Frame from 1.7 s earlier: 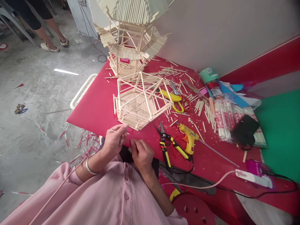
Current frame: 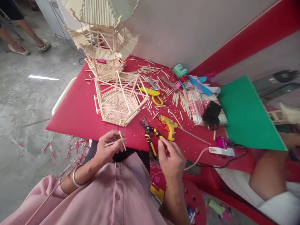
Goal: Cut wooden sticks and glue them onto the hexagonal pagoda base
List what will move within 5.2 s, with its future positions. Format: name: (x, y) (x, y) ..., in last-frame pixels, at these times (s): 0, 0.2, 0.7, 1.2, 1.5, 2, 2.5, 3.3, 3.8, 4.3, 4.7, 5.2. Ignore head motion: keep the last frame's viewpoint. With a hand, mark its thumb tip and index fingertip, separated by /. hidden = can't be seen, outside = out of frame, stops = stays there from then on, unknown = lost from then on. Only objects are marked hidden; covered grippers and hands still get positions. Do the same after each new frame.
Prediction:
scissors with red and yellow handles: (156, 94) (156, 94) (157, 93) (175, 148) (149, 166) (143, 170) (141, 176) (120, 138) (122, 136) stops
short wooden stick: (122, 141) (130, 141) (128, 137) (130, 138) hidden hidden hidden (107, 156) (112, 151) (114, 147) (109, 141) (110, 128)
long wooden stick: (112, 143) (118, 142) (115, 144) (115, 147) (116, 157) (113, 163) (116, 165) (96, 154) (105, 148) (161, 106) (153, 98) hidden
left hand: (126, 137)/(123, 139) (134, 139)/(132, 139) (134, 141)/(130, 140) (132, 140)/(133, 139) (131, 149)/(138, 150) (128, 155)/(135, 156) (127, 161)/(134, 161) (110, 155)/(109, 155) (113, 147)/(114, 148) (113, 144)/(115, 146) (110, 139)/(111, 139) (111, 126)/(110, 128)
right hand: (160, 142)/(159, 139) (171, 127)/(168, 125) (160, 98)/(163, 90) (166, 139)/(169, 123) (142, 165)/(141, 147) (136, 169)/(136, 155) (135, 172)/(136, 165) (126, 143)/(120, 132) (122, 146)/(118, 140) (164, 110)/(163, 111) (155, 106)/(156, 101) (132, 148)/(127, 146)

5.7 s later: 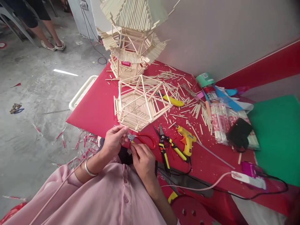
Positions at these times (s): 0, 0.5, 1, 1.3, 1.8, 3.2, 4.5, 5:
yellow hot glue gun: (187, 138) (187, 138) (187, 138) (188, 138) (212, 147) (143, 129) (144, 129) (155, 137)
right hand: (133, 147)/(129, 143) (134, 147)/(130, 143) (159, 150)/(157, 146) (189, 147)/(192, 146) (196, 149)/(202, 150) (144, 131)/(148, 130) (147, 132)/(151, 130) (156, 137)/(163, 134)

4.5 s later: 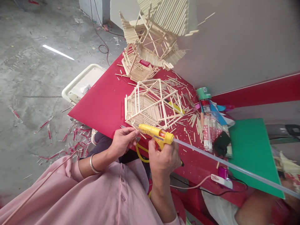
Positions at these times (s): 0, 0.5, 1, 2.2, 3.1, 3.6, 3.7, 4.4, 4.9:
yellow hot glue gun: (157, 134) (169, 144) (170, 145) (175, 145) (184, 142) (192, 146) stops
right hand: (158, 137)/(163, 136) (166, 143)/(175, 141) (170, 147)/(173, 150) (161, 145)/(169, 150) (180, 148)/(181, 148) (171, 145)/(172, 142) (162, 143)/(162, 140) (148, 136)/(146, 134) (148, 135)/(146, 133)

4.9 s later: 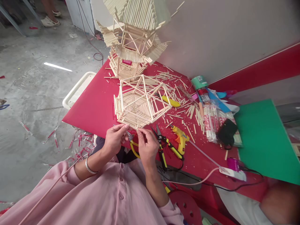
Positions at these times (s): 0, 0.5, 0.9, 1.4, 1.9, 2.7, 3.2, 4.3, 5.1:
left hand: (131, 124)/(129, 128) (120, 122)/(119, 128) (120, 119)/(119, 121) stops

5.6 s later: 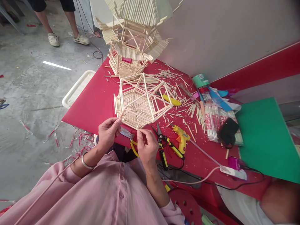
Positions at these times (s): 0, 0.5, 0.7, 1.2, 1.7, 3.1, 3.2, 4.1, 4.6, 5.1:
right hand: (139, 132)/(137, 131) (139, 132)/(137, 131) (140, 132)/(137, 131) (139, 132)/(137, 131) (139, 132)/(137, 130) (139, 132)/(137, 130) (139, 132)/(137, 130) (139, 132)/(137, 130) (144, 137)/(142, 134) (183, 146)/(185, 142)

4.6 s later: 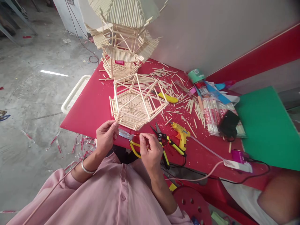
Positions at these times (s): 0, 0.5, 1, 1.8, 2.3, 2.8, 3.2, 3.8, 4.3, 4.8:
yellow hot glue gun: (182, 133) (182, 133) (198, 136) (142, 128) (140, 127) (141, 127) (143, 128) (166, 137) (189, 139) (180, 136)
right hand: (142, 137)/(140, 135) (183, 143)/(186, 139) (186, 142)/(189, 142) (143, 131)/(149, 129) (145, 132)/(147, 129) (145, 132)/(147, 130) (145, 132)/(149, 128) (154, 143)/(165, 148) (183, 145)/(184, 145) (180, 142)/(183, 136)

